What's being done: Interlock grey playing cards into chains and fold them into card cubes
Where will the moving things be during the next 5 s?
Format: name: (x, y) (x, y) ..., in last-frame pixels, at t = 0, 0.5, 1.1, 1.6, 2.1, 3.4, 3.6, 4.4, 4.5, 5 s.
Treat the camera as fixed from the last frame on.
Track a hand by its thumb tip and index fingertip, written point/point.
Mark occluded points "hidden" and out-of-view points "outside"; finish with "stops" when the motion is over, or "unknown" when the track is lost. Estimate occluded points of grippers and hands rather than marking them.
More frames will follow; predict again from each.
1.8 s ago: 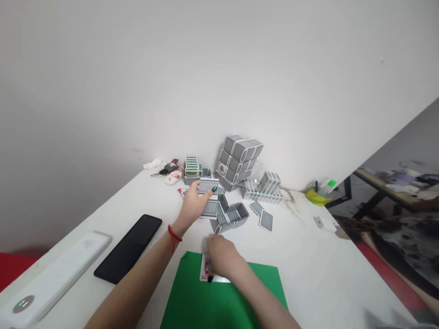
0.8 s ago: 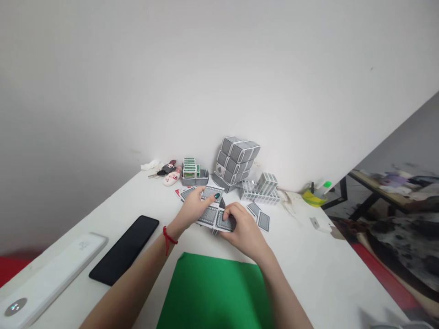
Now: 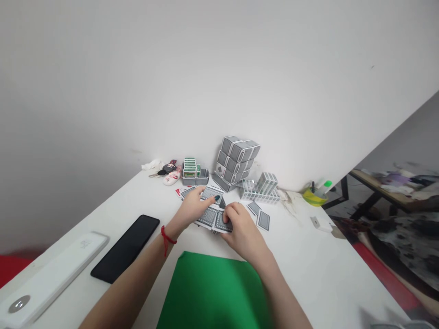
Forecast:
interlocked grey card chain: (210, 207) (210, 206) (206, 197) (210, 202) (206, 199) (208, 197) (208, 196) (206, 194) (206, 194) (203, 192)
grey playing card: (223, 222) (223, 221) (224, 208) (223, 212) (213, 210) (219, 206) (217, 205) (217, 203) (218, 203) (216, 199)
grey playing card: (254, 209) (254, 209) hidden hidden (253, 209) (237, 206) (236, 206) (238, 204) (237, 203) (234, 206)
grey playing card: (263, 220) (263, 220) (263, 220) (263, 220) (275, 221) hidden hidden hidden hidden hidden
left hand: (217, 198)/(215, 192) (217, 197)/(216, 193) (208, 187)/(202, 180) (211, 190)/(206, 183) (204, 188)/(200, 179) (205, 184)/(201, 177) (205, 184)/(201, 178) (201, 183)/(197, 176) (202, 184)/(198, 177) (199, 182)/(194, 174)
right hand: (229, 229)/(227, 226) (231, 229)/(227, 227) (232, 208)/(231, 208) (236, 202)/(235, 212) (252, 212)/(261, 203) (239, 199)/(235, 197) (240, 197)/(235, 196) (241, 200)/(245, 192) (239, 200)/(241, 192) (238, 202)/(237, 196)

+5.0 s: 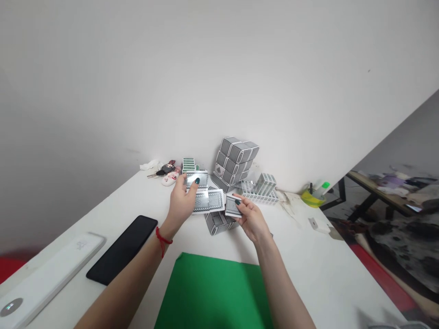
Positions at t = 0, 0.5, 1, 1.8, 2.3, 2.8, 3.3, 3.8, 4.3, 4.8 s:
interlocked grey card chain: (202, 193) (207, 198) (209, 199) (214, 202) (210, 212) (217, 205) (213, 199) (210, 197) (203, 187) (204, 187)
grey playing card: (233, 207) (232, 208) (228, 209) (231, 212) (227, 215) (235, 207) (228, 198) (226, 197) (213, 178) (216, 177)
grey playing card: hidden (267, 238) (267, 238) (267, 238) (267, 238) (264, 239) (262, 240) (261, 241) (241, 207) (220, 208)
left hand: (198, 182)/(193, 174) (203, 185)/(200, 177) (204, 187)/(201, 176) (208, 190)/(210, 190) (204, 187)/(207, 192) (206, 187)/(218, 184) (214, 200)/(216, 191) (209, 195)/(211, 189) (199, 188)/(201, 181) (202, 189)/(203, 177)
right hand: (237, 203)/(236, 197) (235, 201)/(236, 197) (233, 202)/(235, 198) (227, 208)/(232, 195) (220, 212)/(224, 206) (241, 203)/(238, 196) unknown

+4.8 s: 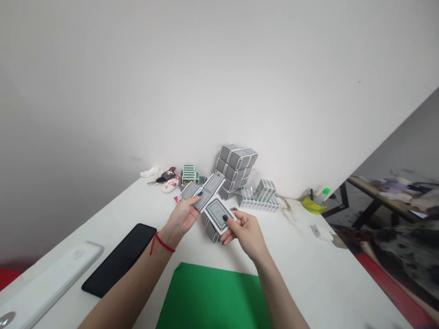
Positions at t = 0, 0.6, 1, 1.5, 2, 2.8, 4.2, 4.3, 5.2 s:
interlocked grey card chain: (204, 194) (208, 197) (213, 201) (216, 203) (215, 202) (214, 200) (220, 206) (221, 205) (223, 205)
grey playing card: (215, 184) (222, 188) (227, 192) (230, 192) (228, 188) (224, 186) (236, 194) (239, 193) (233, 188)
grey playing card: (219, 216) (218, 219) (222, 221) (224, 220) (224, 216) (224, 217) (231, 218) stops
left hand: (201, 196)/(203, 184) (206, 199)/(207, 186) (213, 202)/(213, 189) (216, 204)/(219, 194) (216, 203)/(216, 196) (215, 203)/(213, 193) (221, 212)/(212, 236) (221, 211)/(217, 229) (203, 199)/(204, 190)
right hand: (224, 216)/(222, 221) (221, 218)/(221, 224) (224, 217)/(225, 225) (225, 216)/(224, 220) (226, 211)/(228, 207) (225, 212)/(229, 225) (225, 213)/(225, 225) (227, 212)/(226, 223) (236, 207)/(235, 215)

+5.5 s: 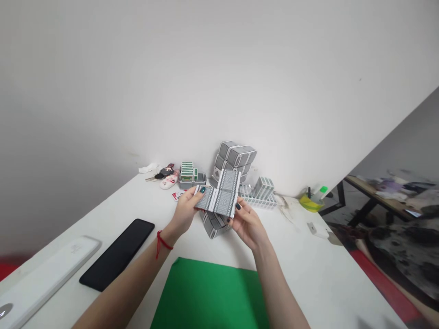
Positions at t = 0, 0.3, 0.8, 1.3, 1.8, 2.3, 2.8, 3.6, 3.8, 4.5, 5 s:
interlocked grey card chain: (222, 198) (217, 203) (218, 206) (246, 195) (244, 198) (239, 193) (238, 194) (235, 196) (234, 197) (230, 198) (230, 198)
grey playing card: (230, 181) (226, 186) (226, 192) (257, 181) (253, 185) (251, 188) (248, 192) (246, 192) (245, 192) (240, 195) (239, 196)
grey playing card: (230, 214) (230, 214) (231, 217) (260, 207) (258, 210) (246, 213) (246, 212) (243, 213) stops
grey-backed two of spades card: (185, 196) (185, 196) (185, 196) (189, 197) (193, 198) (207, 203) (219, 201) (217, 211) stops
left hand: (207, 193)/(209, 191) (205, 199)/(206, 194) (212, 204)/(209, 197) (190, 205)/(192, 196) (186, 204)/(187, 206) (201, 205)/(202, 201) (214, 207)/(207, 209) (219, 206)/(214, 202) (217, 205)/(211, 203) (217, 206)/(210, 200) (215, 206)/(209, 199)
right hand: (236, 207)/(235, 202) (230, 212)/(229, 209) (226, 213)/(231, 215) (255, 201)/(258, 200) (253, 203)/(255, 201) (244, 204)/(247, 201) (243, 204)/(244, 201) (241, 205)/(241, 199) (239, 205)/(240, 201) stops

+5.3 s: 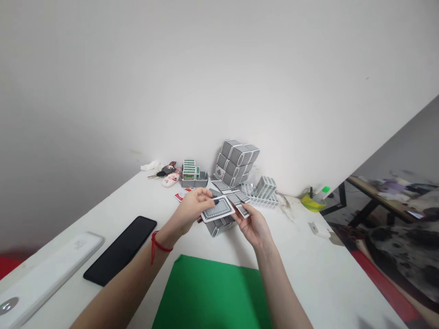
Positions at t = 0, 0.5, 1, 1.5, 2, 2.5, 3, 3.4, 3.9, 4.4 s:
grey playing card: (242, 196) (243, 196) (244, 194) (247, 192) (248, 191) (249, 191) (250, 190) (249, 190) (248, 190) (253, 187)
grey playing card: (243, 210) (242, 211) (241, 211) (241, 212) (241, 212) (241, 212) (240, 212) (239, 211) (237, 213) (233, 208)
grey-backed two of spades card: (217, 208) (217, 209) (216, 209) (215, 207) (215, 207) (215, 206) (216, 206) (214, 206) (214, 206) (208, 199)
left hand: (218, 204)/(212, 198) (217, 205)/(212, 198) (215, 204)/(211, 198) (214, 201)/(209, 197) (213, 200)/(209, 197) (213, 199)/(209, 196) (214, 201)/(210, 197) (214, 201)/(210, 197) (213, 200)/(210, 197) (215, 194)/(217, 189)

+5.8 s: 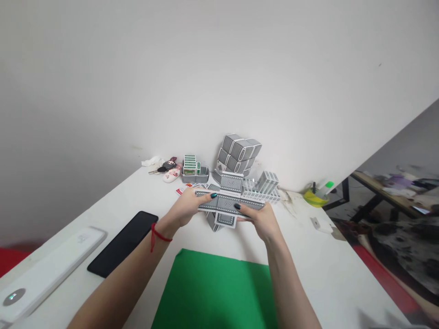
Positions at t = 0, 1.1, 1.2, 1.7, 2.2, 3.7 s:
interlocked grey card chain: (228, 202) (230, 198) (228, 195) (209, 203) (211, 201) (199, 197)
grey playing card: (252, 207) (254, 205) (250, 204) (232, 214) (233, 212) hidden
grey playing card: (226, 219) (224, 216) (221, 213) (199, 221) (202, 220) hidden
grey-backed two of spades card: (206, 200) (207, 190) (206, 184) (188, 192) (191, 191) (176, 172)
left hand: (218, 195)/(220, 190) (212, 190)/(217, 178) (205, 185)/(209, 168) (178, 169)/(179, 178) (181, 171)/(183, 181) (199, 176)/(201, 164)
right hand: (239, 206)/(238, 201) (241, 202)/(239, 196) (237, 202)/(235, 196) (219, 208)/(219, 202) (221, 208)/(221, 200) (220, 222)/(224, 189)

